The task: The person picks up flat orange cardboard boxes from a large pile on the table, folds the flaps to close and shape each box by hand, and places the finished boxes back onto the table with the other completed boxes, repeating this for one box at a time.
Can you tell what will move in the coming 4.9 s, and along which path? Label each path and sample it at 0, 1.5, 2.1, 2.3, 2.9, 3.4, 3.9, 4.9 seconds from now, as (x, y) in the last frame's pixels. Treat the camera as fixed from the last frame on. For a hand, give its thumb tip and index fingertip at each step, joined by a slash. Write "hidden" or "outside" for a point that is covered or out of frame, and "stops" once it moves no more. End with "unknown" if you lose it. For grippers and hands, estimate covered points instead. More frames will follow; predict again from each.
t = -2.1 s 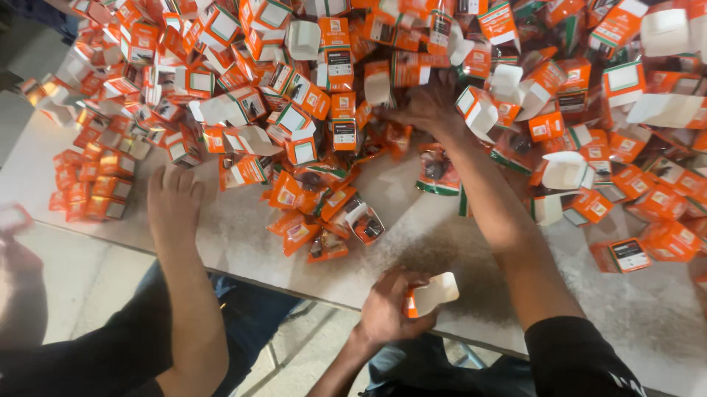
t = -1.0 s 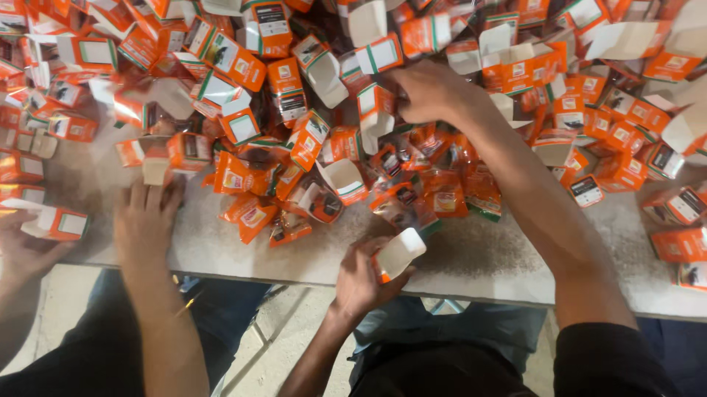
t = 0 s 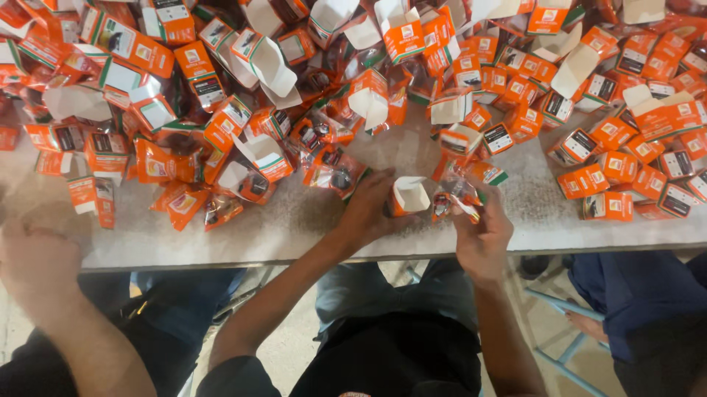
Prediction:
small orange cardboard box: (409, 196) (408, 198) (404, 195) (400, 195) (401, 196) (399, 201) (399, 200) (553, 181)
orange and clear plastic pouch: (455, 197) (407, 197) hidden hidden hidden hidden hidden hidden
left hand: (412, 222)/(402, 181) (407, 223)/(394, 180) (400, 225)/(397, 190) (398, 222)/(402, 198) (394, 219)/(395, 209) (390, 219)/(389, 212) (393, 220)/(391, 209) (458, 210)/(464, 190)
right hand: (451, 208)/(465, 182) (409, 222)/(409, 200) (413, 218)/(406, 194) (409, 212)/(410, 201) (410, 213)/(407, 200) (410, 216)/(407, 205) (406, 217)/(405, 206) (516, 188)/(527, 168)

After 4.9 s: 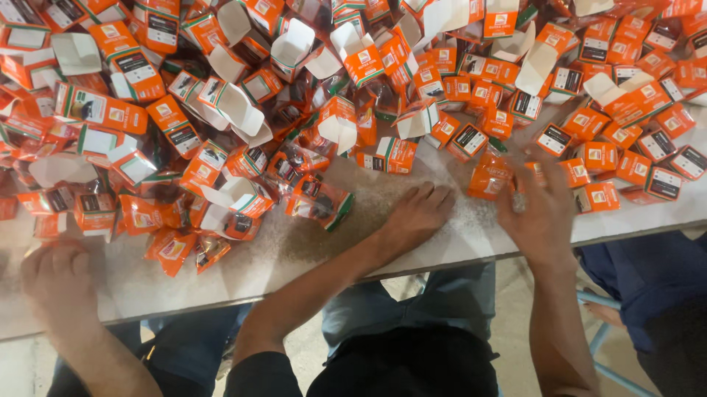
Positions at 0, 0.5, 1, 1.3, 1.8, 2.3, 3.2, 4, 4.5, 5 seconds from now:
small orange cardboard box: (389, 156) (389, 156) (399, 191) (400, 203) (400, 220) (403, 224) (402, 225) (401, 224) (400, 231) (395, 228)
orange and clear plastic pouch: (490, 174) (443, 199) (435, 203) (458, 210) (408, 228) (419, 224) (407, 231) hidden hidden hidden
left hand: (449, 216)/(452, 195) (415, 161)/(371, 134) (419, 204)/(396, 170) (412, 228)/(396, 174) (409, 240)/(392, 181) (419, 252)/(411, 191) (420, 255)/(408, 194) (402, 245)/(398, 220) (394, 245)/(394, 238) (397, 245)/(395, 233)
right hand: (501, 188)/(509, 166) (439, 228)/(432, 197) (429, 226)/(429, 199) (454, 221)/(461, 203) (424, 239)/(411, 213) (425, 226)/(422, 209) (397, 261)/(410, 219) (410, 245)/(407, 216) (408, 243)/(415, 236) (407, 242)/(402, 230)

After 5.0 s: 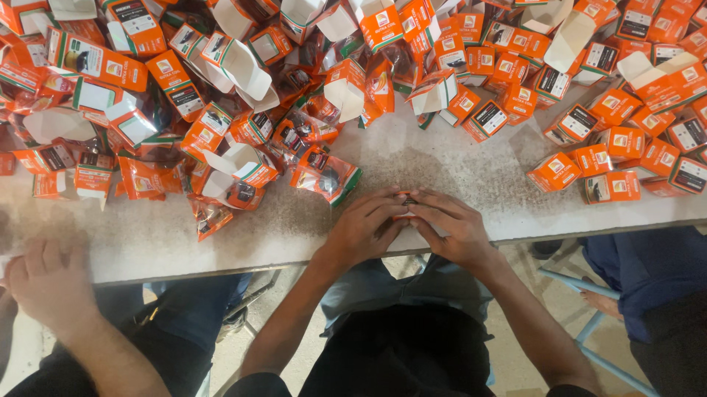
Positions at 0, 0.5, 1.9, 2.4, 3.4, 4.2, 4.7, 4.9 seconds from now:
small orange cardboard box: (404, 205) (405, 205) (478, 152) stops
small orange cardboard box: (432, 94) (432, 94) (413, 126) (393, 196) stops
orange and clear plastic pouch: (325, 174) (325, 174) (452, 195) (406, 191) (398, 194) hidden hidden hidden
left hand: (404, 222)/(404, 210) (404, 227)/(394, 218) (424, 143)/(399, 82) (395, 222)/(388, 186) (394, 217)/(382, 183) (397, 218)/(398, 201) (392, 223)/(392, 209) (392, 215)/(391, 204)
right hand: (415, 220)/(411, 207) (414, 230)/(410, 215) (449, 200)/(458, 179) (410, 206)/(411, 192) (388, 230)/(392, 196) (410, 210)/(408, 201) stops

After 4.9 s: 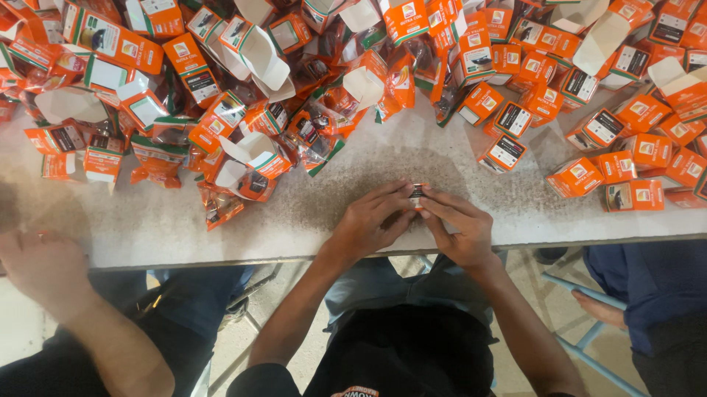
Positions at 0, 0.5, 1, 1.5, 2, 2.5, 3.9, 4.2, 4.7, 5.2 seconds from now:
small orange cardboard box: (418, 197) (415, 195) (415, 193) (415, 195) (416, 195) (420, 197) (615, 198) stops
small orange cardboard box: (366, 81) (366, 81) (366, 81) (366, 81) (366, 81) (366, 81) (424, 170) (403, 133) (421, 156) (421, 169)
orange and clear plastic pouch: hidden hidden hidden hidden hidden hidden (436, 74) (475, 89) (419, 151) (419, 173)
left hand: (410, 214)/(411, 203) (413, 223)/(407, 209) (414, 212)/(411, 196) (415, 216)/(409, 205) (414, 216)/(412, 206) (414, 216)/(411, 208) (420, 191)/(427, 158) (410, 159)/(409, 117) (419, 195)/(425, 125) (422, 200)/(428, 140)
right hand: (424, 210)/(424, 197) (425, 211)/(421, 200) (426, 207)/(424, 192) (431, 211)/(423, 201) (440, 210)/(426, 201) (441, 217)/(426, 204) (431, 109)/(450, 73) (467, 92)/(485, 75) (427, 168)/(429, 149) (426, 192)/(416, 175)

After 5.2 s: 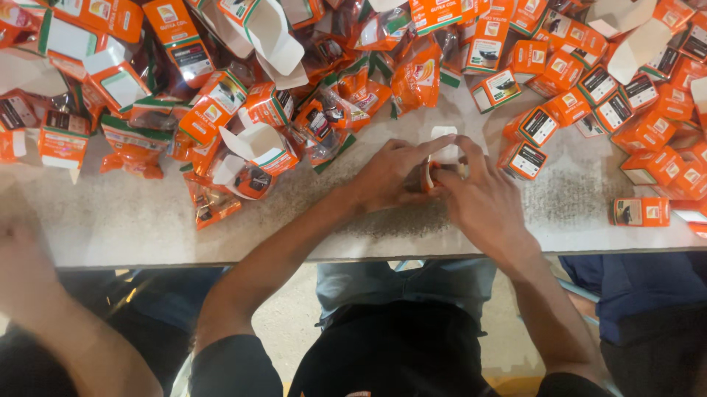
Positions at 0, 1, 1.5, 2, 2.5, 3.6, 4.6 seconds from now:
small orange cardboard box: (441, 168) (439, 173) (435, 169) (437, 167) (439, 174) (437, 184) (685, 193)
small orange cardboard box: (435, 13) (435, 13) (435, 13) (435, 13) (435, 13) (435, 13) (404, 32)
left hand: (438, 200)/(452, 137) (429, 205)/(449, 148) (431, 201)/(433, 150) (423, 191)/(431, 162) (430, 200)/(443, 172) (427, 209)/(434, 198) (414, 74)/(408, 32)
right hand: (444, 193)/(435, 173) (441, 189)/(448, 176) (423, 211)/(444, 174) (437, 197)/(446, 172) (439, 199)/(447, 181) (451, 198)/(452, 191) (400, 140)/(414, 88)

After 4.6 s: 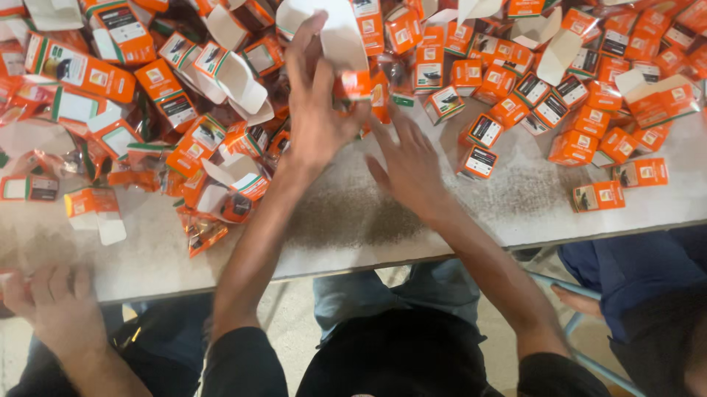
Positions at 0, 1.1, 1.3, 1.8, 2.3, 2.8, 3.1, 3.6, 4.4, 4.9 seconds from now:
small orange cardboard box: (347, 64) (410, 196) (414, 211) (409, 201) (407, 202) (410, 199) (407, 194) (408, 198) (401, 207) (403, 205)
orange and clear plastic pouch: (378, 99) (419, 196) (415, 213) (413, 207) (411, 206) hidden hidden hidden hidden hidden
left hand: (366, 97)/(351, 64) (420, 231)/(415, 162) (418, 235)/(427, 181) (416, 229)/(424, 177) (412, 225)/(421, 179) (412, 226)/(404, 178) (404, 214)/(397, 181) (399, 220)/(408, 195) (400, 213)/(403, 203) (395, 224)/(402, 211)
right hand: (365, 155)/(368, 109) (436, 200)/(437, 188) (423, 227)/(426, 204) (418, 218)/(425, 198) (393, 237)/(406, 205) (405, 237)/(414, 200) (410, 215)/(436, 185) (410, 218)/(411, 196) (412, 222)/(412, 209) (414, 219)/(415, 209)

